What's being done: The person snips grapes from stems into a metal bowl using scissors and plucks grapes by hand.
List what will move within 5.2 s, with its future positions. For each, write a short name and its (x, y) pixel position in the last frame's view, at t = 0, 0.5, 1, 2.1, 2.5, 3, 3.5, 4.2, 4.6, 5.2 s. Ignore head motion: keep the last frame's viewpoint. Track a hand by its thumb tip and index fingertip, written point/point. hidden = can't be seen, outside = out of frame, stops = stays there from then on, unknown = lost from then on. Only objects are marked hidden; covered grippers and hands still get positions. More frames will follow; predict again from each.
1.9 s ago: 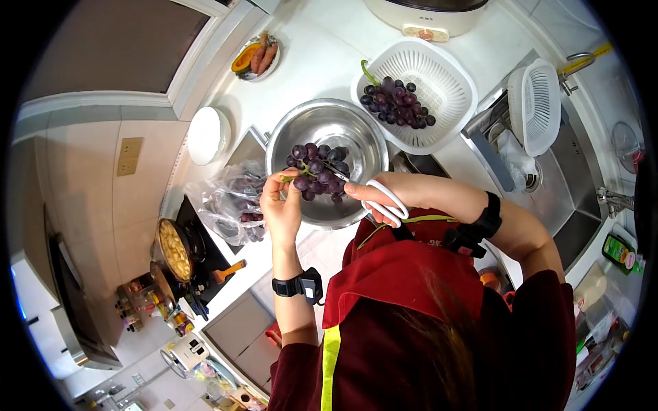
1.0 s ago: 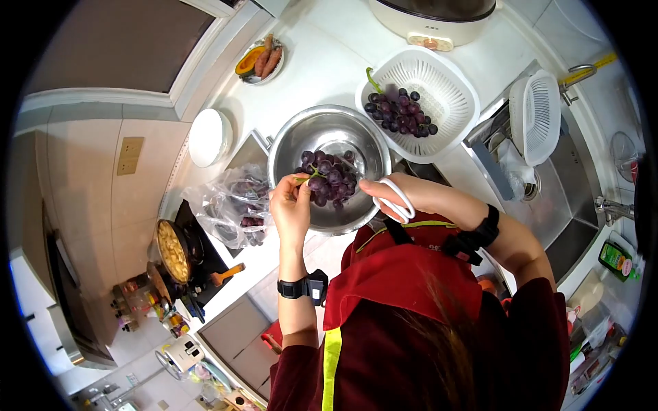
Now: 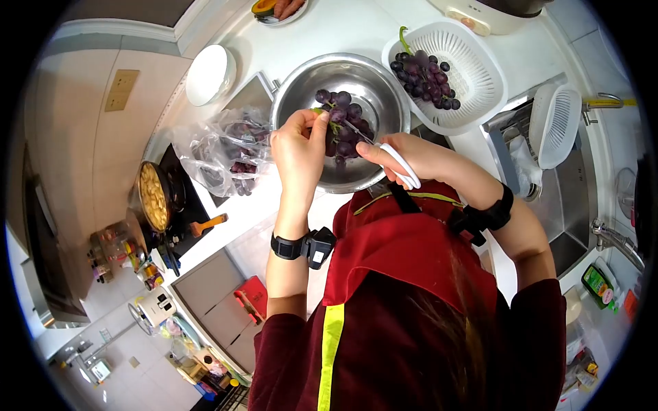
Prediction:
white-handled scissors: (380, 149) (389, 152) (389, 150) (364, 149) (365, 149) (366, 147) (382, 147) (377, 148) (374, 143) (367, 145)
bunch of purple grapes: (341, 123) (340, 117) (345, 117) (326, 119) (329, 117) (334, 121) (335, 121) hidden hidden (335, 114)
left hand: (324, 113)/(319, 119) (333, 128)/(331, 123) (338, 126)/(335, 123) (296, 122)/(298, 117) (303, 125)/(304, 119) (309, 127)/(310, 120) (308, 126)/(310, 120) unknown
right hand: (357, 147)/(397, 176) (371, 162)/(389, 161) (372, 160)/(393, 161) (350, 159)/(376, 169) (350, 158)/(375, 165) (353, 163)/(380, 157) (366, 155)/(394, 169) (357, 147)/(395, 172) (355, 146)/(387, 167) (347, 144)/(386, 175)

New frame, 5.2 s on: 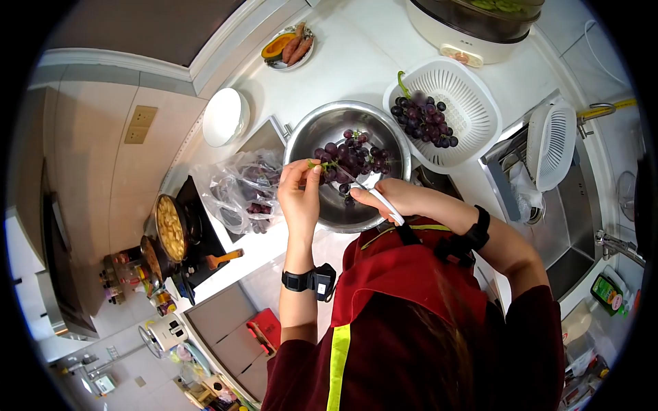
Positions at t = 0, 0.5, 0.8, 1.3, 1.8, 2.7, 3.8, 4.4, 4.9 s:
bunch of purple grapes: (340, 163) (341, 166) (342, 165) (332, 162) (326, 166) (337, 167) stops

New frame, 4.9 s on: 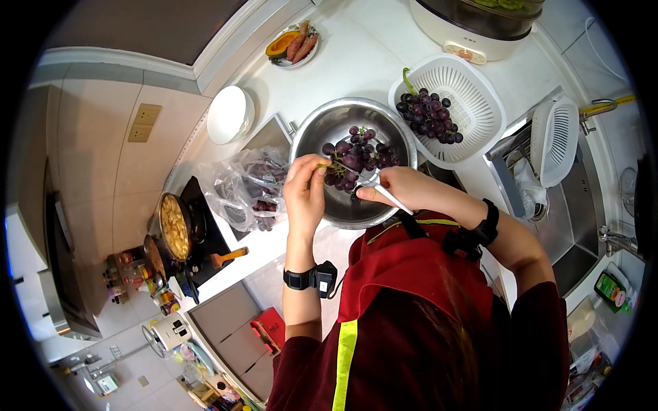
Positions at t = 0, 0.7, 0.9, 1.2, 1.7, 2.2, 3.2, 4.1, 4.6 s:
left hand: (323, 167)/(325, 163) (310, 164)/(309, 158) (306, 164)/(305, 159) (306, 164)/(306, 160) (308, 166)/(308, 160) (306, 166)/(307, 160) (310, 163)/(311, 158) (318, 162)/(318, 157) (320, 163)/(320, 159)
right hand: (359, 195)/(389, 200) (369, 199)/(403, 212) (361, 202)/(399, 209) (355, 198)/(394, 210) (352, 200)/(387, 205) (362, 206)/(399, 209) (359, 192)/(390, 197) (357, 206)/(394, 188) (359, 205)/(390, 184)

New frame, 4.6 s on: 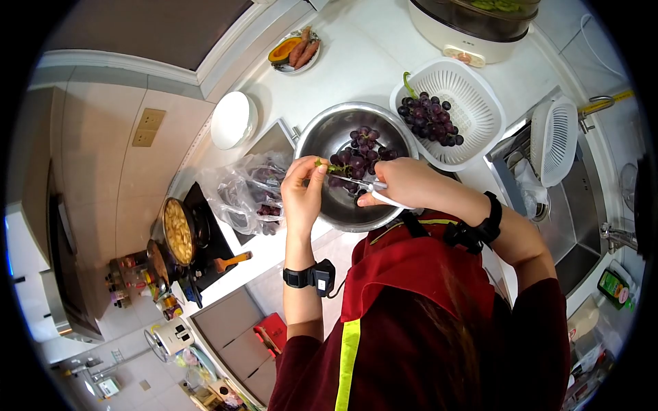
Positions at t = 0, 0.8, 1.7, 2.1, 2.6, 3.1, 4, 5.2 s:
white-handled scissors: (372, 188) (377, 185) (386, 187) (380, 189) (386, 186) (373, 199) (377, 207) (375, 199)
bunch of purple grapes: (350, 167) (339, 169) (349, 174) (344, 177) (342, 173) (338, 178) stops
left hand: (323, 166)/(323, 162) (317, 165)/(316, 159) (342, 175)/(340, 168) (334, 173)/(332, 166) (324, 167)/(321, 163) stops
right hand: (363, 207)/(392, 186) (365, 195)/(395, 206) (355, 174)/(399, 207) (348, 184)/(392, 198) (365, 193)/(412, 209) (357, 211)/(392, 212) (362, 215)/(395, 215) (359, 210)/(389, 215)

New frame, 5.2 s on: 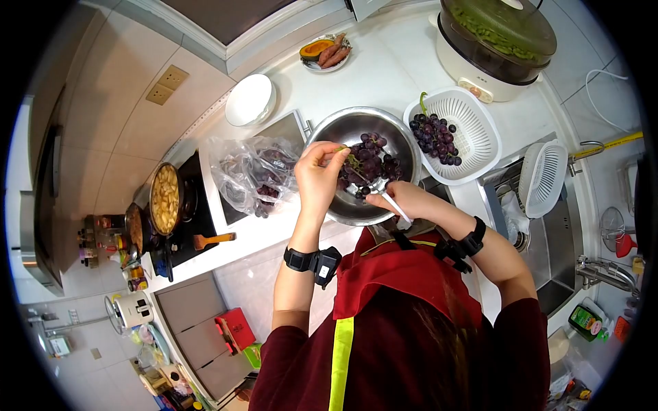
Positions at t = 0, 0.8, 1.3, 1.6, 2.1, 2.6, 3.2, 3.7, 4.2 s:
left hand: (345, 152)/(340, 149) (342, 151)/(337, 148) (336, 149)/(332, 145) (330, 144)/(328, 139) (332, 147)/(331, 142) (340, 152)/(341, 147) (334, 147)/(332, 143) (337, 148)/(334, 144) (341, 149)/(338, 146)
right hand: (368, 196)/(389, 210) (367, 192)/(398, 210) (373, 193)/(399, 209) (378, 190)/(407, 210) (376, 190)/(400, 207) stops

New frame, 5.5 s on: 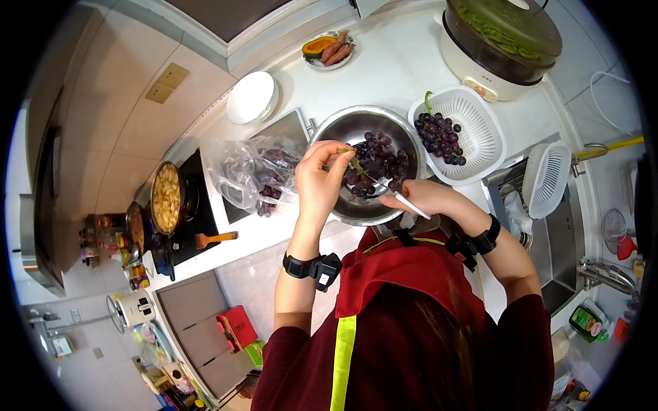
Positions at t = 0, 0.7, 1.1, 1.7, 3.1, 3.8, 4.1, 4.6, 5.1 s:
left hand: (348, 153)/(345, 150) (352, 156)/(350, 153) (348, 155)/(345, 152) (335, 148)/(331, 146) (339, 150)/(336, 146) stops
right hand: (381, 199)/(414, 211) (375, 195)/(400, 209) (377, 201)/(399, 210) (379, 201)/(405, 213) (377, 197)/(408, 211) (387, 203)/(419, 214) (382, 204)/(418, 216) (379, 204)/(408, 213) (379, 203)/(405, 213)

